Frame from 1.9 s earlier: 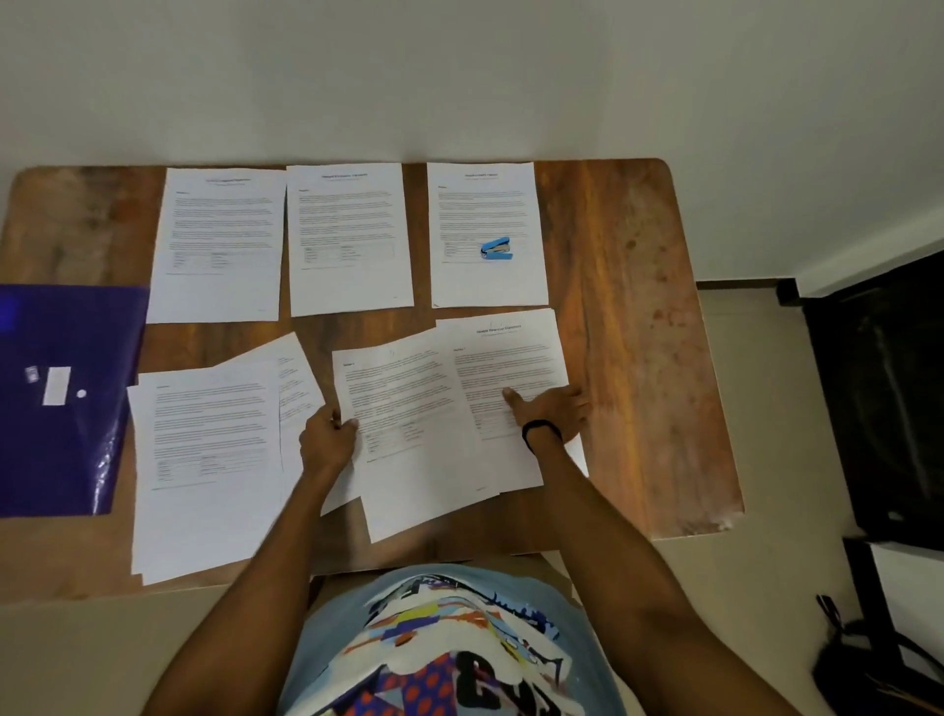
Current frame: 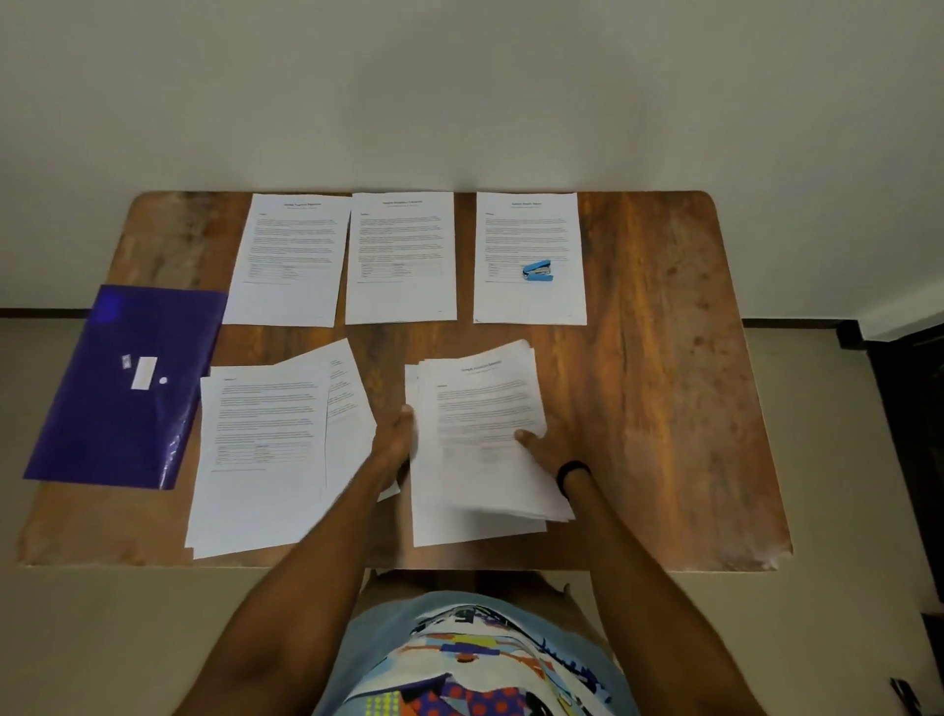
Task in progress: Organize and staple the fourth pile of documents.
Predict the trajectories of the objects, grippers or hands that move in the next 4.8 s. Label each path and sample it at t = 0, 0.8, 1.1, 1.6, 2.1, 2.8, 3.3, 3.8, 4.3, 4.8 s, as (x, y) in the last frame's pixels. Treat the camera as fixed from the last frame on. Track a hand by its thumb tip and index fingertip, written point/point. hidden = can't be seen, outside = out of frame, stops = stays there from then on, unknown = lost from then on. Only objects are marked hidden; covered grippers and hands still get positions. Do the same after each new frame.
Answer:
stack of printed documents with title page: (487, 435) (503, 437) (529, 436) (537, 435) (537, 435) (537, 435) (537, 435) (528, 437) (520, 439) (539, 440)
printed white sheet: (347, 416) (347, 416) (347, 416) (335, 431) (313, 438) (444, 407) (415, 430) (399, 435) (399, 436) (420, 432)
printed white sheet: (265, 455) (265, 455) (256, 457) (250, 457) (231, 465) (263, 449) (283, 442) stops
left hand: (415, 401)/(416, 415) (418, 420)/(420, 417) (352, 426)/(314, 421) (303, 442)/(282, 440) (237, 456)/(235, 457) (281, 424)/(289, 447) (375, 405)/(380, 402) (360, 428)/(353, 430) (359, 429)/(351, 422) (390, 427)/(377, 403)
right hand: (519, 426)/(526, 408) (528, 420)/(540, 412) (559, 425)/(584, 411) (351, 440)/(381, 428) (360, 439)/(369, 433) (491, 426)/(494, 426) (466, 432)/(469, 431) (512, 426)/(593, 424) (518, 435)/(558, 435) (544, 443)/(618, 428)

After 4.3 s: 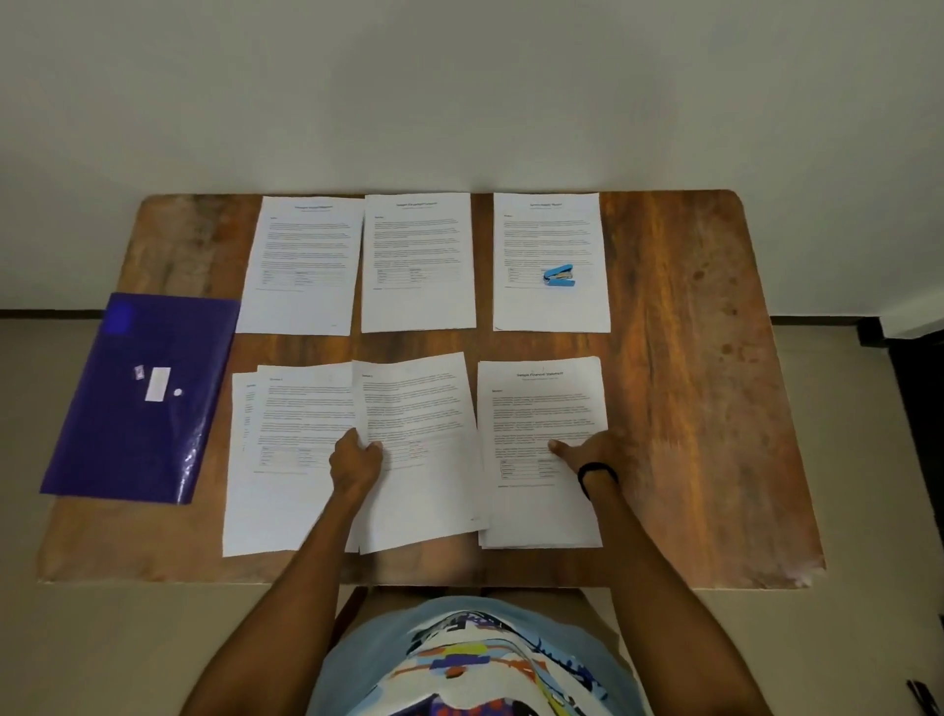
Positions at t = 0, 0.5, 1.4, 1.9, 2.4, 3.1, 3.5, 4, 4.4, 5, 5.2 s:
stack of printed documents with title page: (541, 450) (562, 452) (546, 452) (546, 452) (546, 452) (556, 452) (544, 452) (533, 466) (697, 440) (455, 438) (485, 443)
printed white sheet: (419, 449) (439, 446) (423, 444) (419, 440) (419, 440) (431, 442) (437, 436) (445, 440) (451, 440) hidden hidden
printed white sheet: (299, 458) (299, 458) (314, 456) (308, 466) (274, 481) (299, 464) stops
left hand: (379, 443)/(369, 435) (410, 441)/(396, 416) (302, 423)/(250, 418) (291, 438)/(246, 426) (270, 454)/(243, 438) (437, 427)/(390, 398) (449, 438)/(402, 397) (460, 438)/(434, 395) (449, 424)/(427, 393) (420, 411)/(386, 405) (445, 430)/(429, 417)
right hand: (540, 447)/(580, 446) (567, 455)/(643, 440) (449, 449)/(466, 426) (321, 434)/(340, 385) (287, 467)/(276, 429) (556, 408)/(624, 378) (547, 397)/(597, 381) (545, 447)/(546, 433) (687, 435)/(667, 421) (487, 409)/(488, 389) (524, 421)/(536, 400)

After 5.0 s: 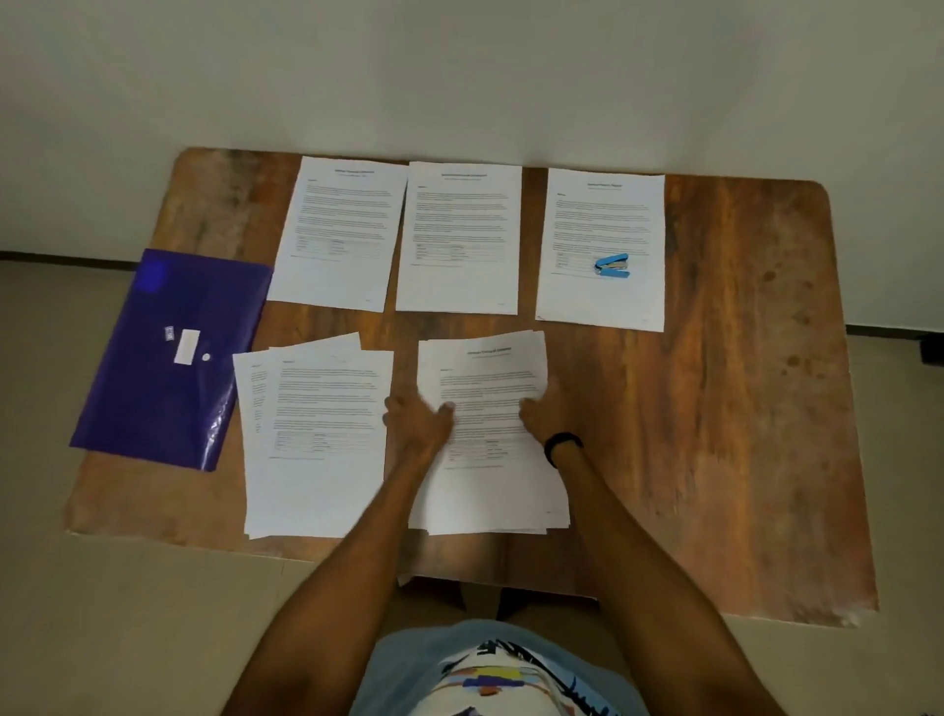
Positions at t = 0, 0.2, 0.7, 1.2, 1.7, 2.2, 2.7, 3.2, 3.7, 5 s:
stack of printed documents with title page: (487, 431) (518, 439) (546, 438) (546, 438) (546, 438) (547, 445) (573, 479) (532, 443) (507, 433) (541, 450)
printed white sheet: (325, 441) (325, 441) (324, 447) (320, 450) (370, 425) (375, 428) (460, 426) (455, 430) hidden hidden
printed white sheet: (257, 421) (257, 421) (257, 421) (257, 421) (257, 421) (257, 421) (257, 421) (257, 421) (257, 421) (319, 439)
left hand: (453, 400)/(417, 389) (478, 422)/(462, 407) (367, 408)/(347, 389) (343, 442)/(291, 414) (322, 405)/(322, 394) (333, 412)/(324, 405) (414, 411)/(414, 399) (471, 391)/(472, 410) (463, 407)/(465, 408) (394, 447)/(360, 410)
right hand: (524, 404)/(526, 382) (562, 420)/(577, 399) (437, 396)/(463, 362) (351, 413)/(348, 390) (460, 404)/(469, 382) (499, 373)/(484, 347) (558, 390)/(555, 384) (503, 361)/(503, 350) (556, 333)/(582, 329) (563, 446)/(549, 410)

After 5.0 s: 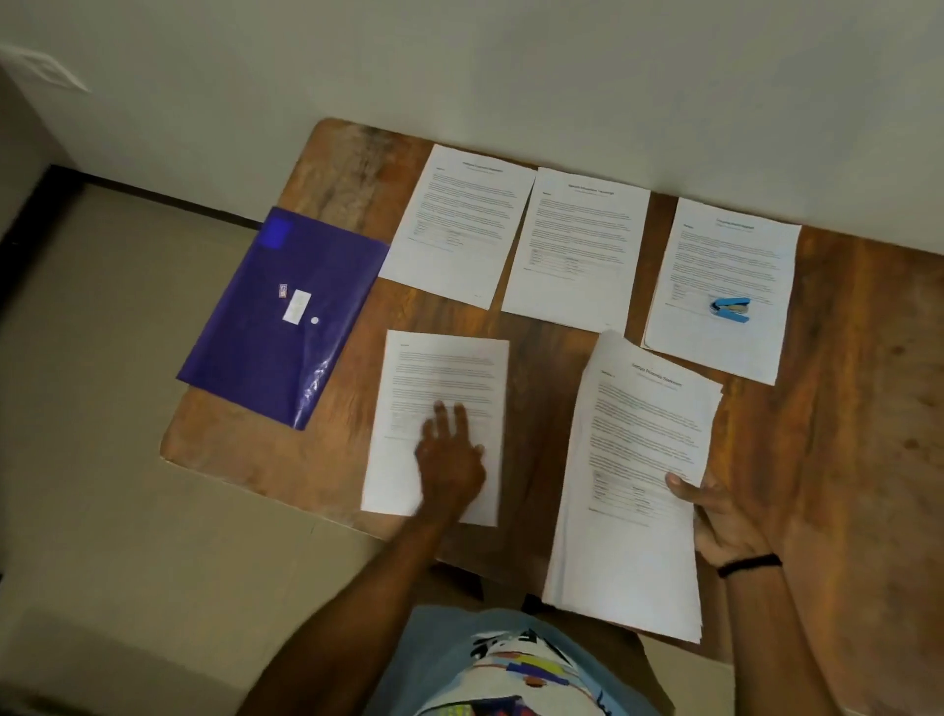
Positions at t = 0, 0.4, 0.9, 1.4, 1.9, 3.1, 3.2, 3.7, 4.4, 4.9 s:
stack of printed documents with title page: (634, 480) (623, 475) (499, 437) (501, 442) (497, 442) (505, 402) (508, 392) (506, 411) (488, 398) (496, 391)
printed white sheet: (437, 425) (495, 443) hidden hidden hidden hidden hidden hidden hidden hidden
left hand: (481, 445)/(455, 401) (524, 454)/(499, 414) (421, 400)/(421, 408) (467, 435)/(438, 428) (471, 445)/(441, 429) (443, 389)/(440, 370) (442, 384)/(436, 360) (443, 401)/(446, 376) (415, 390)/(455, 377) (468, 407)/(478, 373)
right hand: (665, 482)/(654, 443) (643, 481)/(630, 446) unknown

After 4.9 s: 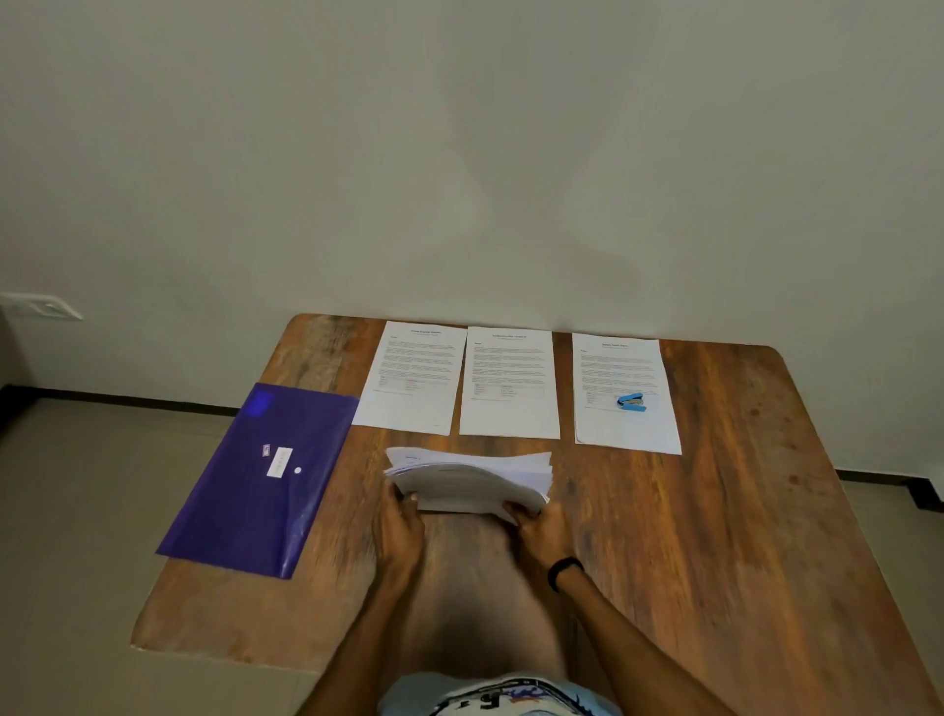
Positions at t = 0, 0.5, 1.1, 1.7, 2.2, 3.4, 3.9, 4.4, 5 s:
stack of printed documents with title page: (468, 480) (483, 484) (469, 521) (443, 466) (435, 486) (471, 476) (475, 481) (474, 485) (473, 491)
left hand: (447, 503)/(451, 475) (418, 485)/(419, 481) (394, 397)/(399, 413) (344, 404)/(343, 403) (324, 387)/(344, 410) (460, 500)/(469, 490) (423, 485)/(418, 484) unknown
right hand: (506, 503)/(509, 493) (529, 472)/(525, 458) (500, 486)/(484, 478) (504, 486)/(488, 478) (494, 495)/(478, 479) unknown

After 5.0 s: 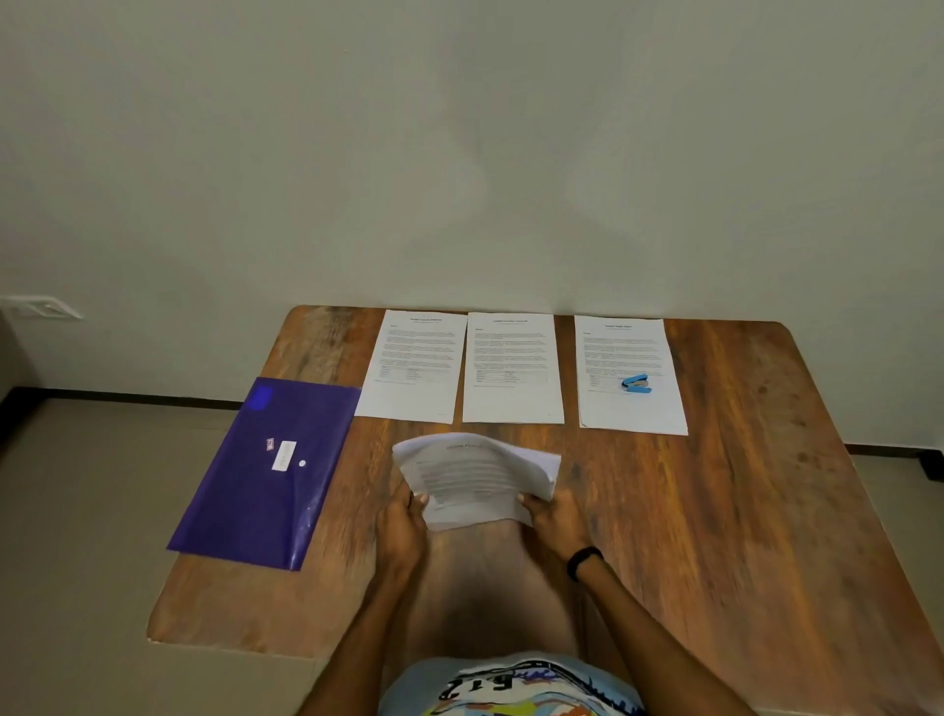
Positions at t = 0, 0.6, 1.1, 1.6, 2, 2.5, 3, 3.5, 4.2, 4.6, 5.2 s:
stack of printed documents with title page: (476, 480) (494, 503) (492, 503) (496, 483) (506, 484) (556, 479) (605, 483) (625, 465) (587, 407) (579, 416) (553, 436)
small blue stapler: (636, 384) (636, 384) (636, 384) (636, 384) (636, 384) (636, 384) (636, 384) (636, 384) (636, 384) (634, 376) (630, 361)
left hand: (433, 497)/(446, 491) (400, 358)/(423, 361) (405, 367)/(415, 378) (431, 394)/(441, 394) (458, 389)/(465, 386) (501, 376)/(515, 373) (532, 382)/(533, 382) (548, 366)/(556, 364) (565, 365)/(555, 374) (552, 383)/(540, 388) (536, 378)/(534, 391)
right hand: (518, 493)/(515, 485) (532, 487)/(518, 456) (525, 464)/(517, 444) (539, 444)/(532, 435) (588, 382)/(582, 383) (641, 384)/(631, 386) (639, 437)/(619, 424) (662, 438)/(636, 428) (650, 381)/(646, 398) (626, 373)/(642, 384) (640, 350)/(630, 344)

